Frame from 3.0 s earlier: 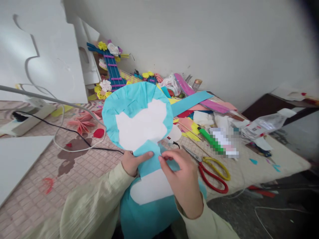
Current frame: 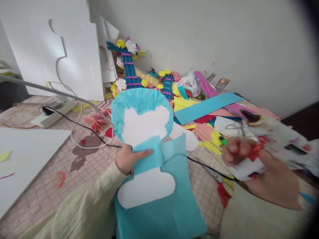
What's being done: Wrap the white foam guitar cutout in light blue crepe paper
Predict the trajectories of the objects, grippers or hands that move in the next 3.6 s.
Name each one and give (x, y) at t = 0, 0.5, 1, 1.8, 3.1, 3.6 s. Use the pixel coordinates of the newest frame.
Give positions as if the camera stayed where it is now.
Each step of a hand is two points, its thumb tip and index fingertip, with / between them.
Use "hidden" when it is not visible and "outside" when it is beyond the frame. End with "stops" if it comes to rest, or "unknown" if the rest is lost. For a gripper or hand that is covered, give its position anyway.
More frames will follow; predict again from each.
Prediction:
white foam guitar cutout with light blue crepe paper: (147, 156) (147, 159) (150, 166) (151, 165) stops
white hot glue gun: (259, 143) (210, 157) (206, 159) (194, 157) (194, 153) (219, 159)
left hand: (153, 151)/(147, 141) (153, 153)/(150, 145) (157, 162)/(157, 155) (155, 160)/(153, 148) (158, 158)/(158, 150) (155, 157)/(156, 150)
right hand: (256, 149)/(242, 154) (199, 163)/(196, 175) (194, 170)/(191, 182) (185, 165)/(171, 159) (186, 161)/(182, 170) (204, 166)/(200, 172)

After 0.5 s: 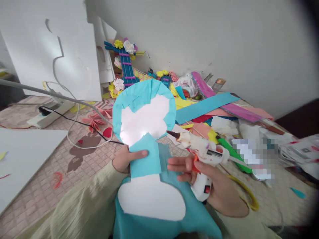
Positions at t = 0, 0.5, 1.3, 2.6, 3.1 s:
white foam guitar cutout with light blue crepe paper: (145, 158) (148, 165) (149, 164) stops
white hot glue gun: (202, 153) (197, 154) (187, 153) (188, 150) (213, 157)
left hand: (151, 152)/(149, 144) (154, 161)/(155, 154) (153, 159)/(151, 147) (156, 157)/(156, 149) (153, 156)/(154, 149)
right hand: (195, 161)/(192, 173) (190, 167)/(187, 179) (181, 163)/(168, 157) (183, 159)/(179, 168) (200, 164)/(196, 170)

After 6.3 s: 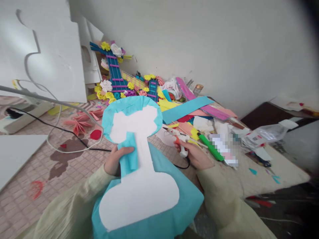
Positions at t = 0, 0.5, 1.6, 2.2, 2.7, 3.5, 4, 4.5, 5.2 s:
white foam guitar cutout with light blue crepe paper: (136, 154) (140, 155) (136, 154) (141, 152) (143, 151) (146, 149) (148, 151) (145, 153) (147, 151)
white hot glue gun: (180, 141) (168, 134) stops
thin wooden stick: (192, 166) (192, 166) (192, 166) (192, 166) hidden hidden hidden (198, 154) (161, 151)
left hand: (136, 149)/(133, 144) (141, 150)/(140, 147) (134, 141)/(135, 149) (139, 147)/(141, 143) (141, 148)/(140, 136) (143, 149)/(142, 140) (143, 150)/(141, 142) (143, 152)/(138, 139) unknown
right hand: (179, 140)/(177, 141) (156, 165)/(161, 157) (144, 155)/(145, 161) (157, 152)/(153, 145) (154, 148)/(149, 143) (156, 141)/(157, 143) (167, 135)/(169, 137) (203, 156)/(203, 159) (183, 167)/(179, 166)

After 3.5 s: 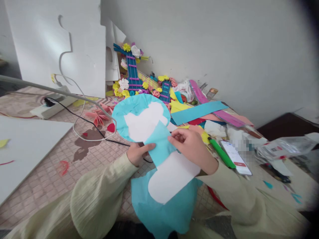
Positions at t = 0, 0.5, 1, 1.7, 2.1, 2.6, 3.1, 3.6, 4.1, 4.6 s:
thin wooden stick: hidden hidden (209, 158) (175, 149) (163, 149) (161, 152) (161, 153) (157, 149) stops
right hand: (170, 138)/(171, 140) (181, 133)/(182, 136) (213, 161)/(212, 163) (196, 165)/(192, 163) (177, 160)/(173, 159) (174, 165)/(169, 164) (171, 162)/(164, 160) (169, 161)/(162, 158) (171, 161)/(163, 154) (171, 160)/(163, 153)

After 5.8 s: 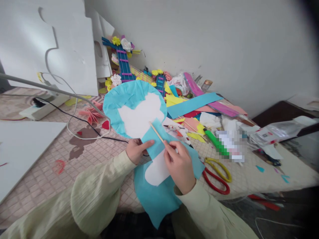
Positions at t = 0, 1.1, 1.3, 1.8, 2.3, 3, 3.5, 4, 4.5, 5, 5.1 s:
white foam guitar cutout with light blue crepe paper: (156, 141) (155, 142) (156, 142) (154, 143) (156, 151) (155, 152) (156, 152) (155, 152) (154, 149) stops
thin wooden stick: (159, 135) (159, 136) (160, 135) (202, 136) (214, 149) stops
left hand: (154, 142)/(152, 143) (155, 143)/(154, 144) (155, 143)/(153, 144) (152, 138)/(151, 137) (156, 146)/(153, 139) (158, 145)/(154, 137) (159, 146)/(153, 138) (158, 146)/(153, 138) (156, 143)/(151, 134) stops
right hand: (168, 150)/(161, 141) (164, 151)/(160, 141) (167, 148)/(163, 140) (208, 139)/(205, 140) (175, 143)/(172, 143) (164, 142)/(166, 146) (162, 143)/(164, 147) (160, 147)/(165, 149) (160, 153)/(160, 150) (161, 154)/(166, 156) (161, 154)/(166, 155)

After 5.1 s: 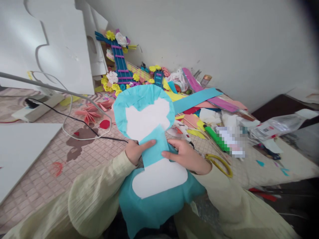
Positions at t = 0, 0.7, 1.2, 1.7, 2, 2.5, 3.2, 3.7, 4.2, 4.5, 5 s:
white foam guitar cutout with light blue crepe paper: (154, 147) (153, 148) (153, 152) (153, 147) (149, 147) (157, 156) (158, 157) (159, 159) (159, 159) (158, 157) (157, 155)
left hand: (155, 141)/(150, 131) (156, 140)/(149, 130) (156, 147)/(153, 142) (155, 140)/(149, 132) (152, 137)/(144, 130) (161, 147)/(155, 137) (162, 148)/(155, 134) (162, 150)/(155, 136) (161, 151)/(156, 138) (162, 148)/(155, 137) (162, 147)/(154, 135)
right hand: (161, 153)/(166, 154) (162, 153)/(158, 145) (172, 145)/(158, 152) (186, 147)/(181, 143) (179, 172)/(174, 158) (167, 158)/(166, 148) (171, 155)/(168, 146) (171, 154)/(169, 146) (176, 151)/(169, 146) (178, 151)/(171, 146) (180, 157)/(174, 151)

